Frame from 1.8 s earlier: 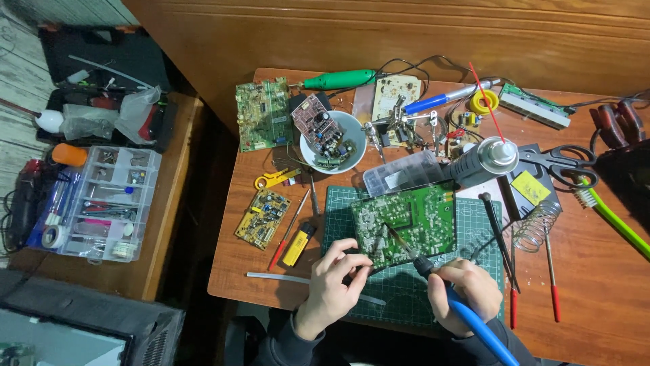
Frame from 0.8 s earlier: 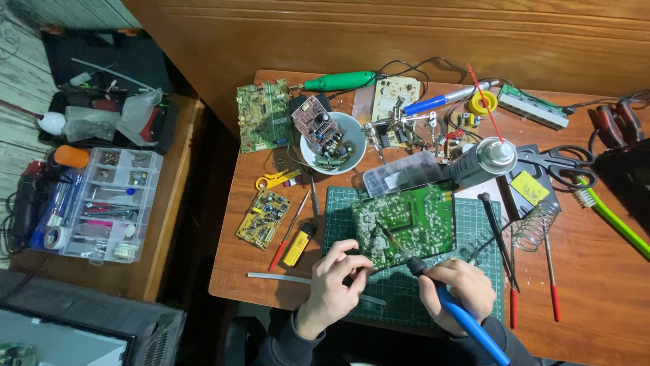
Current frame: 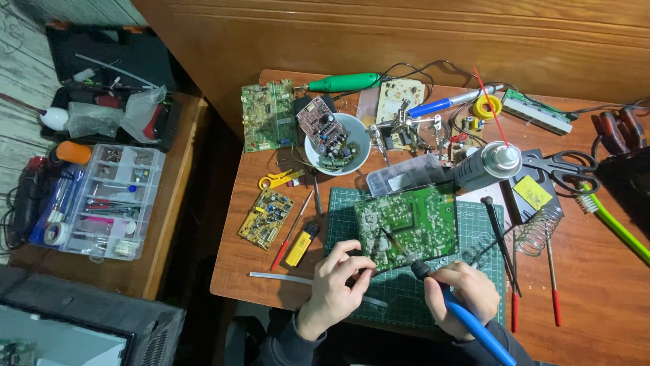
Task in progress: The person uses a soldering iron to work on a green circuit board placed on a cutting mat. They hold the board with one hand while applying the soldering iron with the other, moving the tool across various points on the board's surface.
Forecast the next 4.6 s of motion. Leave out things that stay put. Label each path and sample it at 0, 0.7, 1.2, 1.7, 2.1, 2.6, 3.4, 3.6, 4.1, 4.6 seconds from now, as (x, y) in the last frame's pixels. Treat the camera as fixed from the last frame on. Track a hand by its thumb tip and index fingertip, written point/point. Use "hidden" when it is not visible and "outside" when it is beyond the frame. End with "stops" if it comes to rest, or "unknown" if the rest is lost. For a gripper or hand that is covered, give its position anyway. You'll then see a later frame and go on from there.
blue-handled soldering iron: (447, 299) (453, 301) (459, 301) (464, 298) (484, 317) (496, 314) (505, 319) (507, 319) (505, 317) (503, 315)
large green circuit board: (407, 226) (406, 226) (405, 225) (404, 223) (408, 224) (404, 225) (412, 227) (404, 224) (393, 204) (399, 204)
left hand: (371, 269)/(372, 267) (370, 268)/(372, 265) (372, 268)/(370, 264) (370, 264)/(366, 258) (371, 265)/(364, 250) (385, 265)/(373, 231) (366, 244)/(357, 233) (354, 239)/(345, 225) (340, 187)/(333, 163) (355, 174)/(359, 156)
right hand: (428, 276)/(429, 279) (436, 280)/(436, 280) (443, 276)/(442, 281) (451, 272)/(449, 276) (473, 294)/(471, 295) (496, 289)/(492, 291) (505, 298)/(500, 298) (508, 299)/(503, 296) (507, 298)/(501, 294) (503, 296)/(498, 291)

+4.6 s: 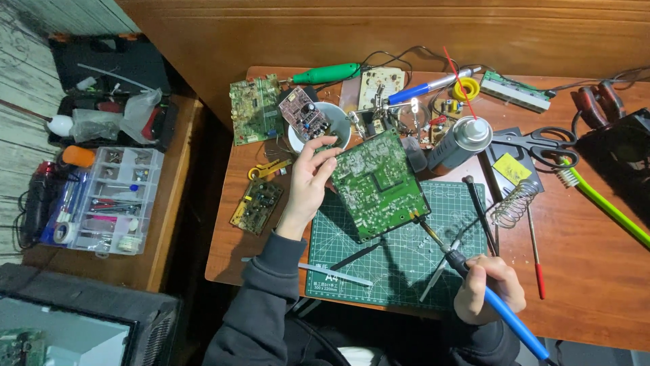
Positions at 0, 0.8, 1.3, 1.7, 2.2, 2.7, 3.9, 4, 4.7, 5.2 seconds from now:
blue-handled soldering iron: (480, 286) (478, 291) (468, 288) (448, 290) (438, 283) stops
left hand: (334, 157)/(337, 139) (355, 185)/(350, 148) (374, 243)/(367, 208) (371, 243)/(369, 219) stops
right hand: (479, 268)/(476, 264) (473, 272)/(470, 272) (456, 269)/(453, 273) (438, 268)/(433, 275) (420, 263)/(422, 268) (422, 266)/(423, 270) stops

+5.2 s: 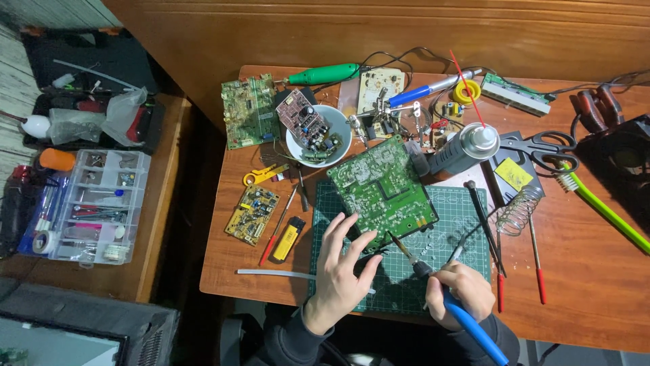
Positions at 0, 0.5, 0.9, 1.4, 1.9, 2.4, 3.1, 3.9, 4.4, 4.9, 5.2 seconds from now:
blue-handled soldering iron: (448, 298) (447, 297) (447, 296) (451, 298) (450, 298) (450, 298) (451, 297) (465, 300) (480, 319) stops
black curved tweezers: (364, 258) (364, 258) (360, 258) (361, 260) (360, 261) (361, 262) (358, 260) (361, 264) (360, 278) (369, 277) (393, 289)
left hand: (379, 253)/(374, 234) (373, 258)/(370, 248) (367, 256)/(363, 248) (370, 259)/(364, 262) (365, 260)/(371, 258) (372, 261)/(369, 255) (368, 257)/(363, 254) (373, 261)/(362, 258) (369, 273)/(363, 265) (386, 280)/(390, 267) (395, 289)/(396, 279)
right hand: (433, 275)/(432, 283) (432, 274)/(432, 279) (431, 275)/(432, 279) (437, 275)/(437, 282) (436, 274)/(435, 279) (433, 275)/(434, 279) (437, 274)/(437, 280) (456, 277)/(454, 282) (482, 299)/(479, 292) (484, 304)/(478, 298) (482, 303)/(474, 298)

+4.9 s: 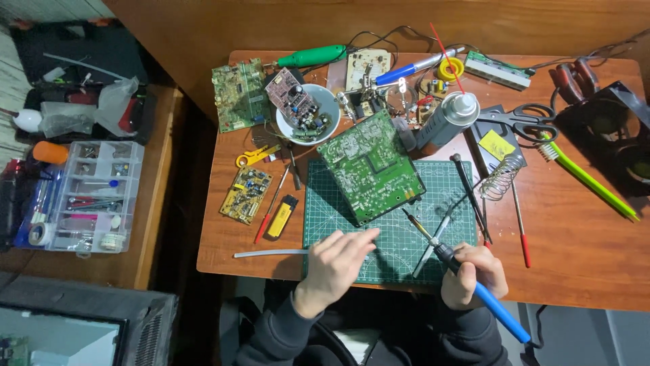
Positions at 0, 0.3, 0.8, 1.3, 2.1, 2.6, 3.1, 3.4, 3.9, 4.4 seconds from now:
blue-handled soldering iron: (467, 278) (467, 275) (463, 276) (462, 277) (461, 275) (459, 275) (459, 276) (454, 274) (427, 271) (421, 274)
black curved tweezers: (357, 242) (381, 254) (383, 254) (382, 257) (381, 256) (381, 260) (379, 259) (351, 244) (336, 230) (336, 228)
left hand: (375, 247)/(378, 233) (385, 256)/(385, 246) (385, 249)/(384, 252) (386, 251)/(384, 255) (383, 252)/(383, 252) (385, 256)/(384, 254) (383, 252)/(383, 255) (358, 242)/(359, 239) (338, 229)/(338, 228) (337, 229)/(337, 227)
right hand: (468, 263)/(463, 260) (467, 263)/(460, 260) (462, 262)/(456, 261) (458, 261)/(455, 261) (455, 260)/(451, 260) (454, 259)/(451, 260) (455, 259)/(450, 259) (445, 257)/(440, 260) (416, 251)/(414, 256) (409, 252)/(408, 261)

